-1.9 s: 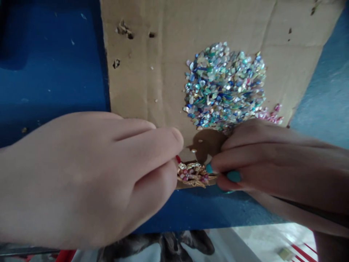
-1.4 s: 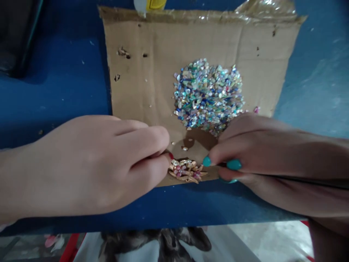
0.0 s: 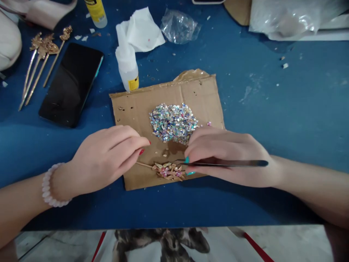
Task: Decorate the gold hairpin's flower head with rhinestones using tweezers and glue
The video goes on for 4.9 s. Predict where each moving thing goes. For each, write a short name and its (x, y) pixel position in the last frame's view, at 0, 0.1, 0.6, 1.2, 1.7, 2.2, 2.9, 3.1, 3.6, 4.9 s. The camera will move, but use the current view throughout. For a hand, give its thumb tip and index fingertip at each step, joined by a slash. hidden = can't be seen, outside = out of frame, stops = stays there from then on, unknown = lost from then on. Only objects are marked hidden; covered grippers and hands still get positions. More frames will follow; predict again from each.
gold flower hairpin with pink rhinestones: (167, 171) (167, 171) (168, 170) (169, 169) (169, 169) (168, 169) (169, 169) (169, 169) (169, 168) (160, 168)
long metal tweezers: (222, 163) (222, 164) (224, 166) (229, 170) (233, 173) (228, 170) (225, 168) (222, 167) (225, 178) hidden
left hand: (138, 149)/(145, 146) (141, 154)/(150, 150) (141, 161)/(149, 167) (149, 160)/(147, 169) (146, 161)/(147, 167) (147, 158)/(145, 168) (146, 158)/(144, 172) (145, 157)/(146, 173) (139, 158)/(144, 171) (142, 152)/(149, 162)
right hand: (187, 169)/(190, 167) (189, 170)/(191, 167) (189, 170)/(194, 170) (190, 169)/(193, 170) (190, 163)/(192, 169) (195, 166)/(192, 170) (193, 161)/(191, 169) (198, 163)/(192, 170) (200, 168)/(194, 172) unknown

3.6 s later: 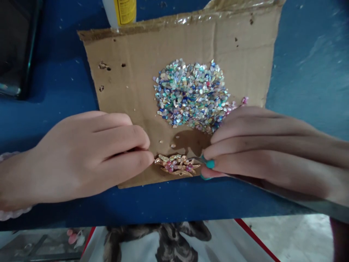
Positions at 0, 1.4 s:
gold flower hairpin with pink rhinestones: (176, 165) (165, 167)
left hand: (133, 153)/(138, 163) (137, 145)/(146, 154)

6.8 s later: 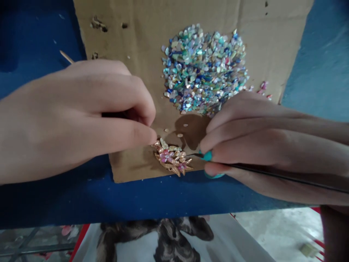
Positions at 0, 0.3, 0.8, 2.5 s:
long metal tweezers: hidden (268, 178) (261, 178) (245, 179)
left hand: (149, 133)/(135, 130) (148, 134)/(139, 131) (147, 131)/(142, 131) (148, 142)/(149, 141)

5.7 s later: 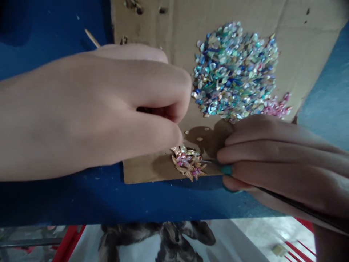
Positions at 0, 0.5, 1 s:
long metal tweezers: (278, 196) (306, 198) (335, 196)
left hand: (162, 136)/(156, 144) (173, 137)/(153, 131) unknown
right hand: (230, 180)/(227, 185) (221, 168)/(228, 171) (222, 162)/(241, 168)

